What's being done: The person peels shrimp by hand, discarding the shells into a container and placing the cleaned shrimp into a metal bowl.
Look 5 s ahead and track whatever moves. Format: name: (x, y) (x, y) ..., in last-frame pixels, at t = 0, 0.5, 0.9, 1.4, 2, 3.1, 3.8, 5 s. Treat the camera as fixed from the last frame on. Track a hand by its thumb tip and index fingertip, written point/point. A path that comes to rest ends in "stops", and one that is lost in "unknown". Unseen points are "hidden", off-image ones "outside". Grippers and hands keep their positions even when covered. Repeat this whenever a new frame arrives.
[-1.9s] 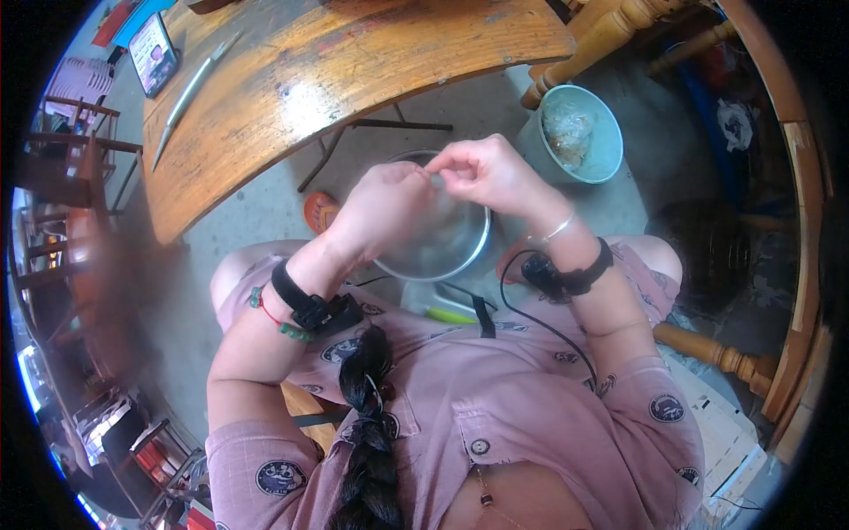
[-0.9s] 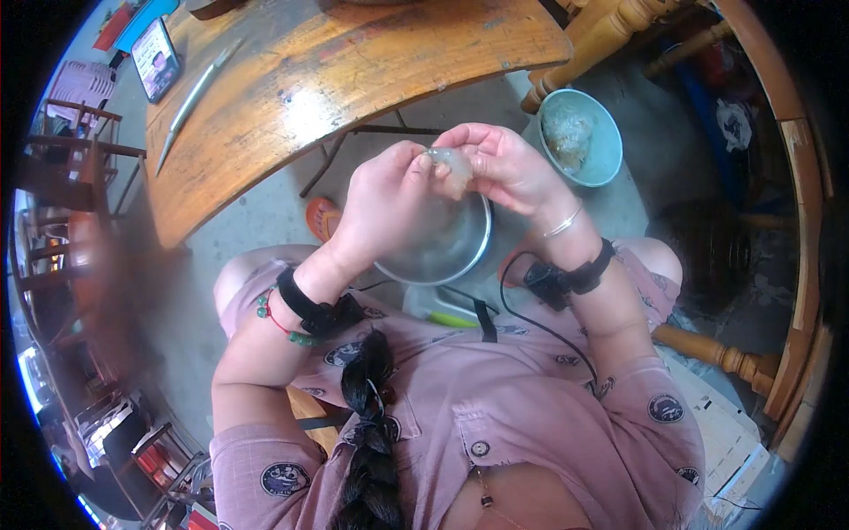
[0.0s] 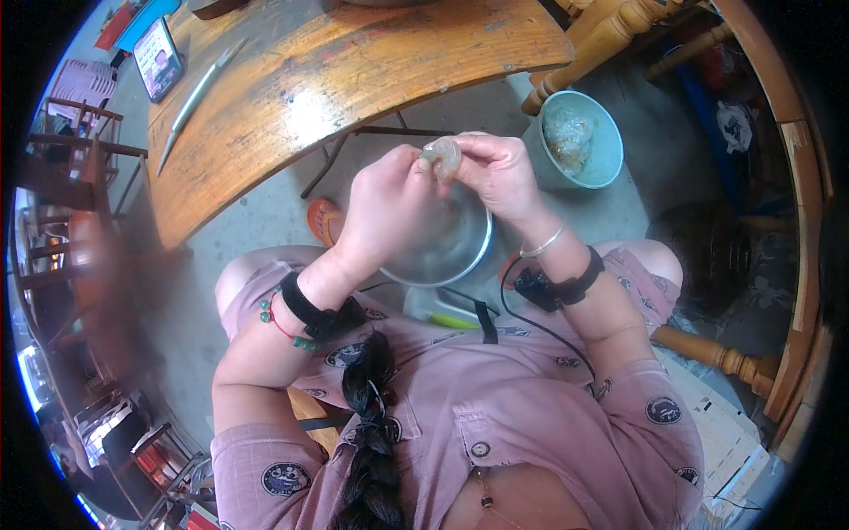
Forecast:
raw gray shrimp: (443, 156) (444, 164) (446, 156) (448, 158) (444, 147) (450, 176) (438, 154) (444, 156)
left hand: (424, 154)/(431, 168) (426, 156)/(429, 178) (424, 156)/(428, 176) (428, 164)/(430, 182) (422, 157)/(423, 181) (439, 175)/(434, 179) (417, 149)/(424, 170) (417, 153)/(427, 175)
right hand: (445, 158)/(431, 143) (451, 166)/(442, 144) (441, 162)/(431, 140) (451, 161)/(449, 146) (481, 124)/(472, 124) (462, 167)/(468, 168) (461, 142)/(453, 141) (447, 173)/(448, 154)

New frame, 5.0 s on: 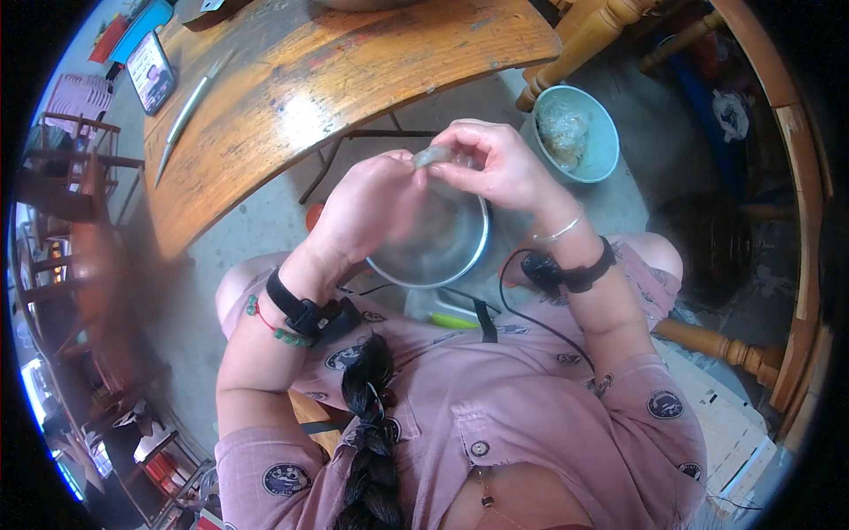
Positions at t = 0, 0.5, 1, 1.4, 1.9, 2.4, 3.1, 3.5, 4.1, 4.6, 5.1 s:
raw gray shrimp: (432, 156) (431, 163) (426, 166) (421, 163) (422, 170) (433, 198) hidden hidden hidden hidden (428, 165)
left hand: (406, 155)/(416, 176) (417, 161)/(413, 157) (415, 164)/(418, 167) (407, 156)/(410, 159) (411, 162)/(414, 165) (426, 197)/(425, 192) (434, 192)/(433, 185) (428, 192)/(427, 184) (426, 172)/(431, 174) (419, 168)/(423, 169) (414, 168)/(421, 171)
right hand: (436, 174)/(436, 154) (439, 169)/(439, 157) (438, 164)/(436, 153) (434, 165)/(430, 150) (441, 172)/(443, 160) (449, 159)/(453, 150) (572, 113)/(581, 107) (589, 102)/(599, 94) (580, 129)/(581, 127) (570, 137)/(580, 119) (430, 175)/(416, 165)

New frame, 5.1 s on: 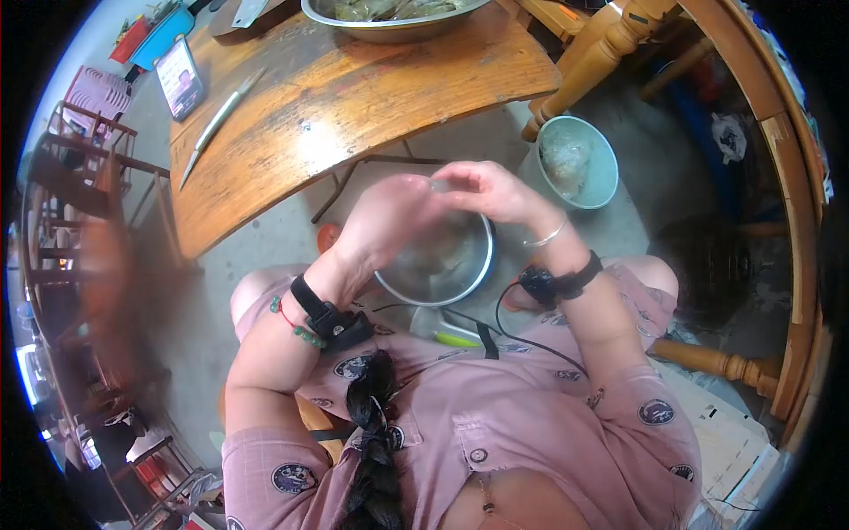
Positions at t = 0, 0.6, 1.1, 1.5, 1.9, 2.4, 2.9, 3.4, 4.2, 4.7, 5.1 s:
raw gray shrimp: (439, 187) (438, 176) (467, 175) (571, 148) (564, 150) (558, 152) (553, 154) (534, 156) (473, 220) (439, 257) (444, 254)
left hand: (427, 190)/(433, 192) (424, 185)/(427, 182) (430, 186)/(433, 184) (429, 187)/(435, 186) (432, 187)/(437, 186) (437, 192)/(442, 195) (441, 193)/(445, 194) (437, 191)/(441, 191) (450, 226)/(435, 231) (440, 244)/(434, 225) (449, 243)/(449, 226)
right hand: (441, 196)/(428, 187) (454, 161)/(447, 169) (488, 156)/(483, 160) (577, 132)/(579, 140) (575, 141)/(573, 138) (543, 156)/(542, 158) (562, 147)/(561, 147) (544, 157)/(546, 165) (537, 174)/(540, 174) (573, 164)/(570, 152) (578, 158)/(578, 151)

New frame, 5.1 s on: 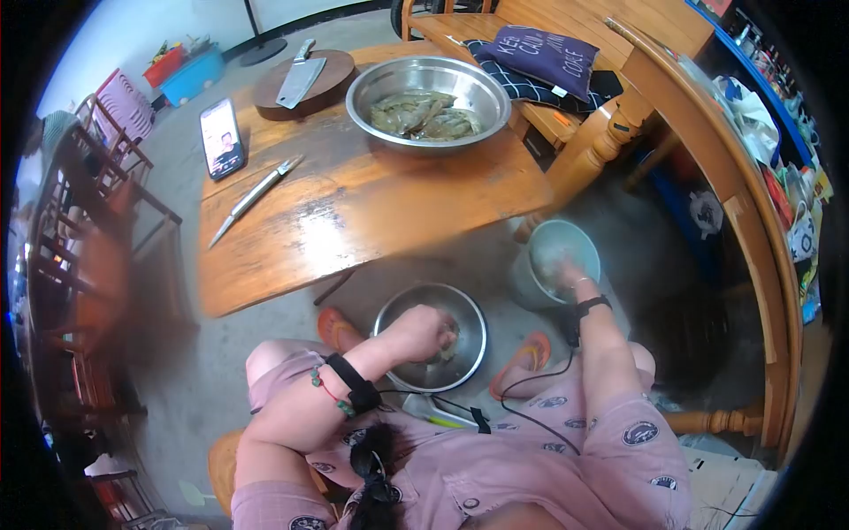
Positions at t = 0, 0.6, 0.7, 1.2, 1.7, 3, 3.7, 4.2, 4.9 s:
raw gray shrimp: hidden hidden hidden hidden hidden hidden (434, 104) (438, 229) (465, 296)
left hand: (452, 335)/(452, 320) (455, 335)/(452, 323) (454, 334)/(451, 322) (449, 336)/(446, 324) (449, 332)/(446, 322) (448, 326)/(444, 312) (442, 324)/(438, 311) (425, 272)/(427, 276) (451, 305)/(450, 307)
right hand: (564, 257)/(564, 251) (512, 76)/(508, 70) (461, 68)/(456, 63) (425, 98)/(429, 89) (414, 97)/(433, 99) (428, 98)/(442, 95) (436, 91)/(436, 91) (452, 222)/(454, 200) (464, 302)/(470, 280)

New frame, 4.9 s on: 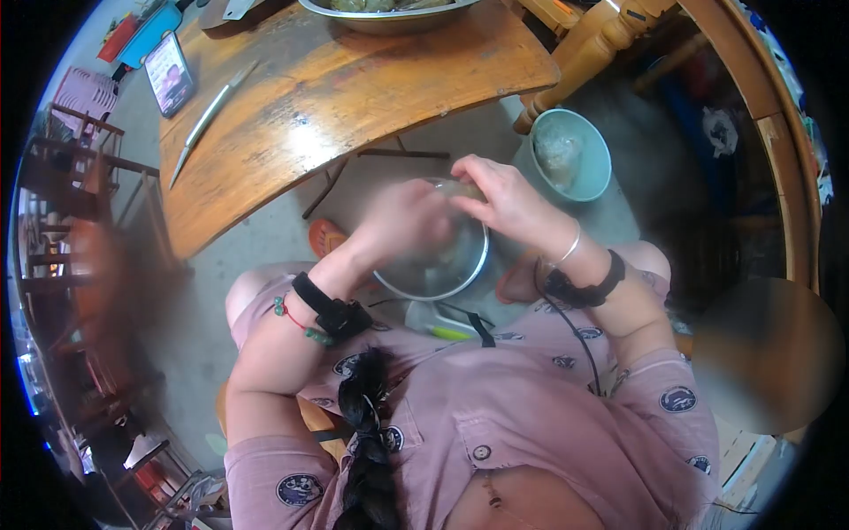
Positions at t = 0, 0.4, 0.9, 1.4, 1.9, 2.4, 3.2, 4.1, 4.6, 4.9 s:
raw gray shrimp: (458, 191) (449, 198) (442, 198) (451, 201) (462, 206) (475, 210) hidden (442, 200) stops
left hand: (443, 202)/(442, 205) (439, 195)/(437, 195) (436, 202)/(434, 199) (442, 204)/(438, 200) (446, 196)/(439, 192) (456, 223)/(466, 203) (436, 215)/(434, 215) (434, 198)/(435, 192) (427, 197)/(428, 195) (431, 205)/(431, 201)
right hand: (457, 197)/(463, 171) (456, 210)/(451, 188) (451, 219)/(455, 204) (450, 224)/(460, 204) (449, 211)/(457, 206) (471, 209)/(490, 221) (452, 226)/(460, 222) (563, 134)/(580, 136) (456, 205)/(446, 180) (449, 213)/(442, 192)

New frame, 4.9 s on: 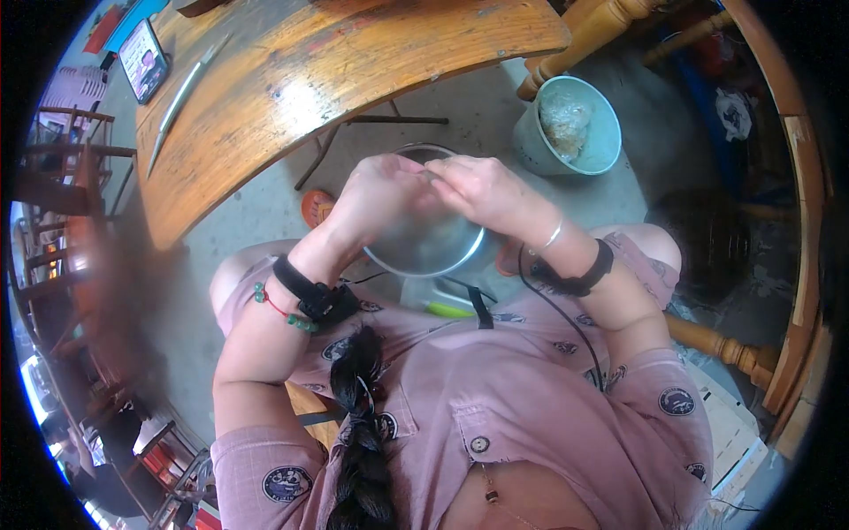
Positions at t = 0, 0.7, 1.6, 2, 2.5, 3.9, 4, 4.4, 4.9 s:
raw gray shrimp: (427, 175) (430, 175) (429, 173) (432, 176) (440, 173) (443, 168) stops
right hand: (440, 188)/(432, 165) (436, 190)/(440, 175) (444, 182)/(439, 171) (446, 176)/(440, 168) (446, 167)/(440, 165) (450, 159)/(442, 154) (454, 152)/(445, 152) (452, 153)/(450, 149) (452, 155)/(435, 149)

